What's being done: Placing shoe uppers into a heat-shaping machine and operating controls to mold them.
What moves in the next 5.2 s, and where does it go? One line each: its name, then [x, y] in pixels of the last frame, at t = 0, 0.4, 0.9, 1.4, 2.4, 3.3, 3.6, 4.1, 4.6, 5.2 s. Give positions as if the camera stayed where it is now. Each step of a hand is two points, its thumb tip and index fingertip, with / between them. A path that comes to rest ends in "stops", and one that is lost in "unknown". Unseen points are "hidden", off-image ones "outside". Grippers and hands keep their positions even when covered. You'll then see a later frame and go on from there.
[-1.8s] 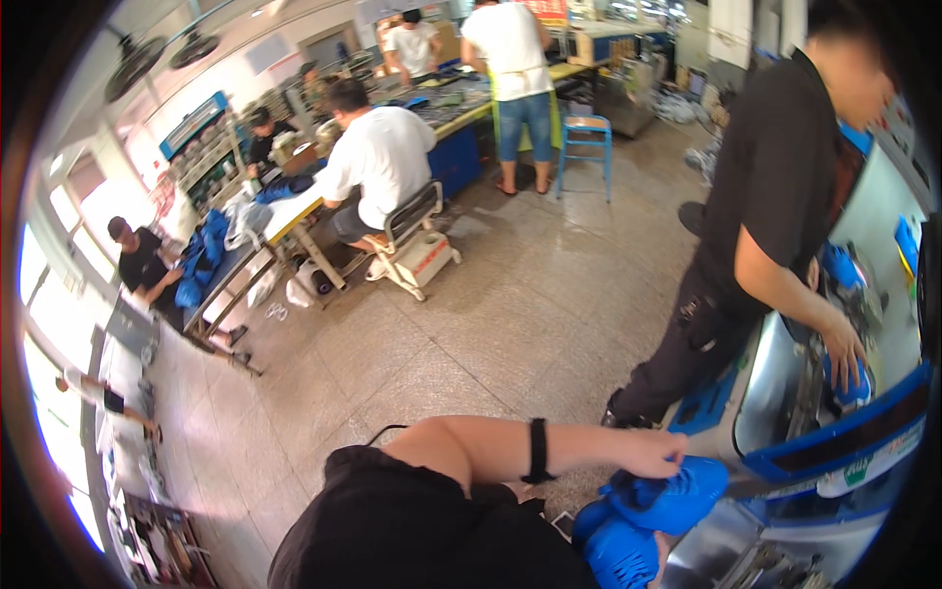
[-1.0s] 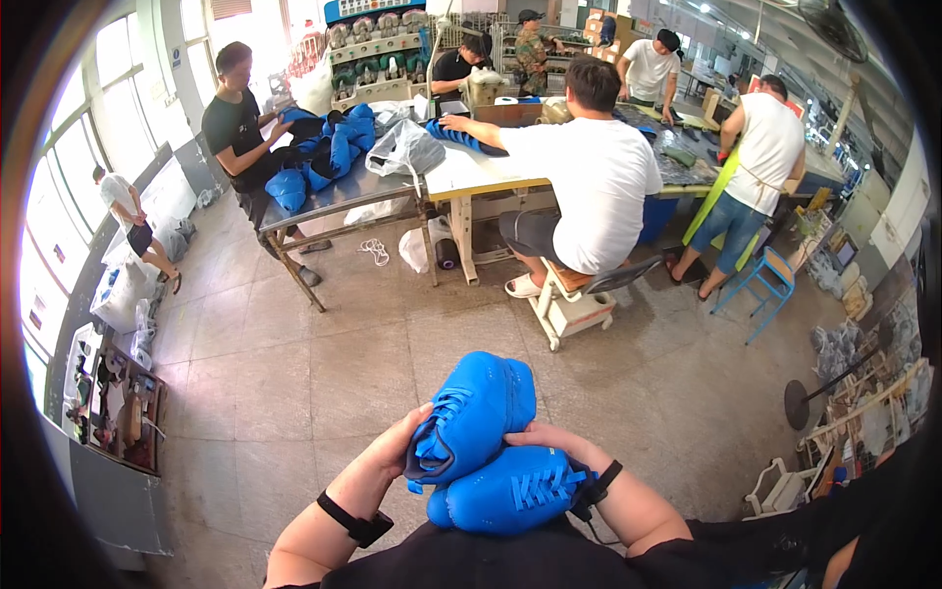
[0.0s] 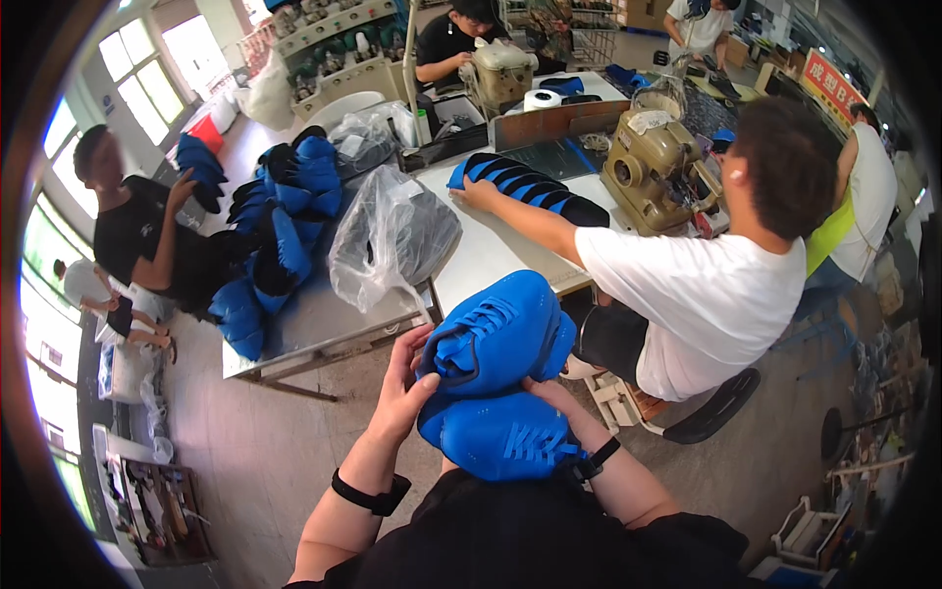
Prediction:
large stack of blue shoe uppers: [497, 333] [489, 264] [504, 237] [492, 224] [378, 215] [554, 123] [613, 44] [561, 59] [561, 59] hidden
small stack of blue shoe uppers: [500, 433] [463, 345] [473, 305] [498, 261] [508, 247] [492, 239] [492, 239] [492, 239] [492, 239] hidden
left hand: [438, 381]/[434, 327] [437, 258]/[438, 234] [443, 212]/[452, 212] [443, 192]/[476, 217] [370, 178]/[391, 183] [485, 135]/[482, 135] [446, 189]/[448, 190] [442, 201]/[446, 203] [454, 249]/[470, 245] [551, 448]/[560, 451]
right hand: [519, 375]/[508, 381] [498, 301]/[484, 316] [507, 270]/[500, 286] [510, 218]/[507, 228] [516, 233]/[522, 245] [573, 118]/[578, 120] [618, 54]/[629, 61] [620, 60]/[620, 63] [555, 183]/[546, 188] [593, 574]/[587, 571]

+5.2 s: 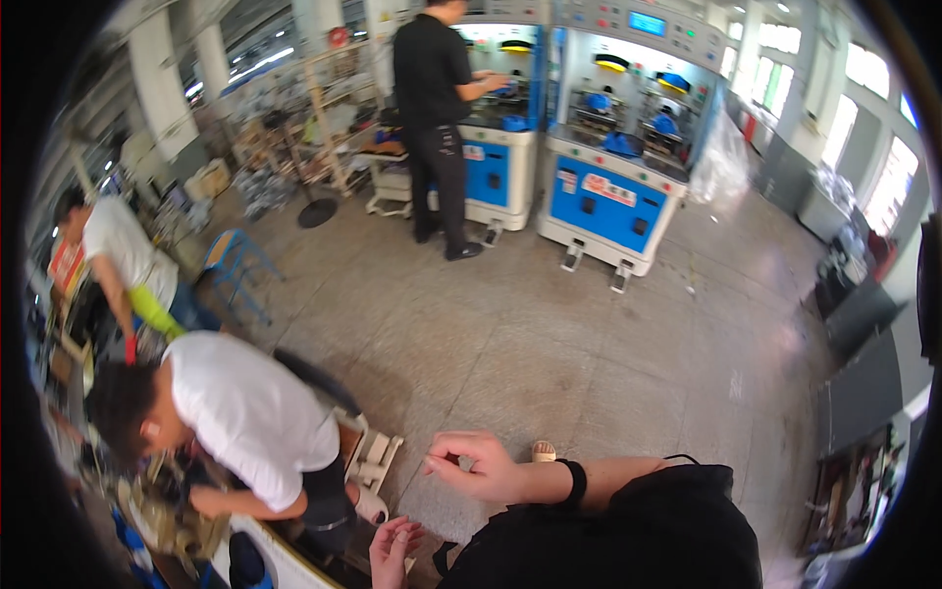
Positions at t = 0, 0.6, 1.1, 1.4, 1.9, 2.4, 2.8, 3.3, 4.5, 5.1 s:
blue laced shoe upper: [665, 125] [665, 125] [665, 125] [665, 125] [664, 124] [637, 106] [589, 106] [582, 93] stops
blue laced shoe upper: hidden [629, 146] [629, 146] [629, 146] [629, 146] [629, 146] [629, 146] [629, 146] [600, 101] [613, 64]
left hand: [405, 530]/[406, 517] [550, 288]/[550, 290] [554, 173]/[554, 175] [586, 145]/[585, 145] [601, 106]/[601, 99] [600, 110]/[598, 104] [592, 106]/[590, 100] [598, 110]/[598, 103] [594, 84]/[598, 88] [582, 95]/[584, 99]
right hand: [432, 463]/[435, 468] [652, 243]/[647, 252] [638, 161]/[633, 167] [664, 144]/[661, 148] [670, 135]/[678, 143] [642, 129]/[646, 134] [582, 128]/[582, 137] [600, 185]/[601, 192] [615, 95]/[622, 91] [612, 63]/[618, 59]

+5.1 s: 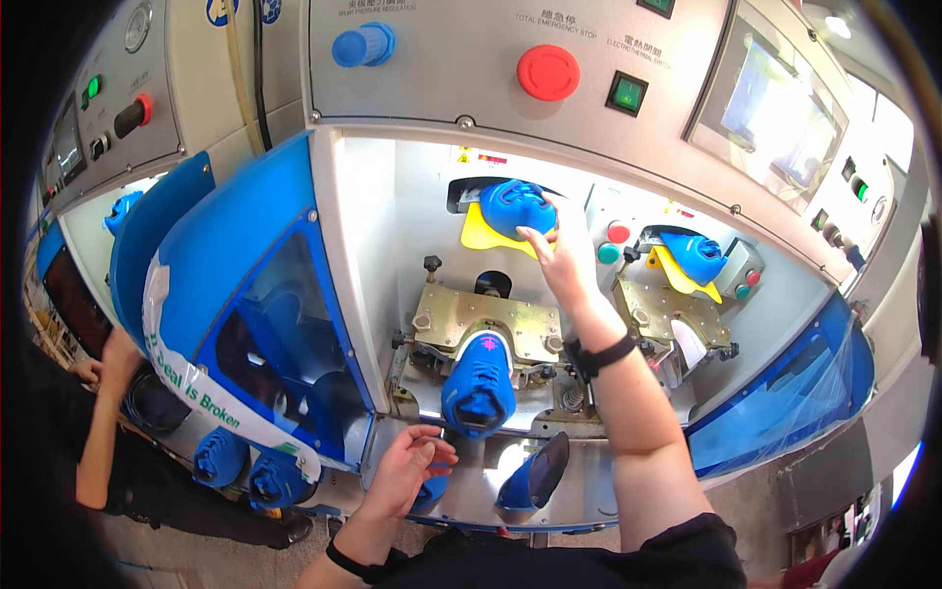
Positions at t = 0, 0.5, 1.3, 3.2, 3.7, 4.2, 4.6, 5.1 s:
blue laced shoe upper: [478, 386] [416, 462] [410, 465] [397, 464] stops
blue laced shoe upper: [693, 255] [693, 255] [693, 255] [693, 255] [693, 255] [693, 255] [696, 252] [715, 297]
left hand: [427, 444]/[436, 434] [465, 501]/[455, 468] [368, 461]/[381, 456] [454, 560]/[453, 572] outside outside outside outside
right hand: [527, 234]/[547, 209] [586, 311]/[592, 287] [473, 503]/[465, 488] [613, 516]/[620, 514] [544, 474]/[561, 468] [638, 348]/[642, 349] [714, 242]/[725, 228] [716, 301]/[726, 286]

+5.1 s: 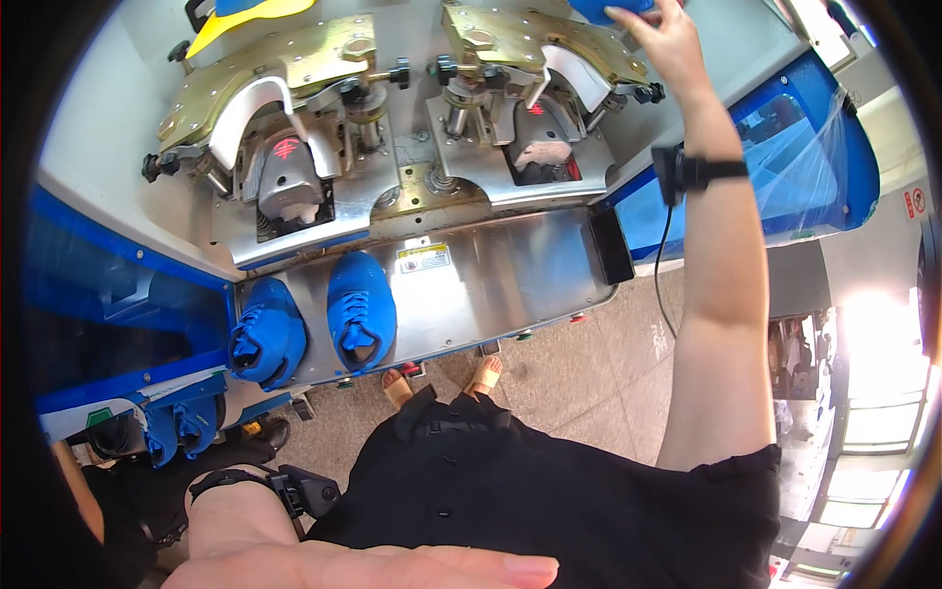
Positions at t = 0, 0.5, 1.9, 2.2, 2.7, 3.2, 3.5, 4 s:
blue laced shoe upper: [361, 309] [361, 309] [361, 309] [361, 309] [361, 309] [361, 309] [366, 300] [564, 106]
blue laced shoe upper: [609, 7] [604, 170] [585, 136] [580, 142] [574, 156] [557, 153] [557, 153] hidden
right hand: [615, 16]/outside [589, 256]/[603, 236] [547, 182]/[549, 148] [535, 161]/[531, 134] [537, 160]/[530, 135] [512, 202]/[509, 186] [387, 376]/[371, 351] [584, 211]/[637, 190]

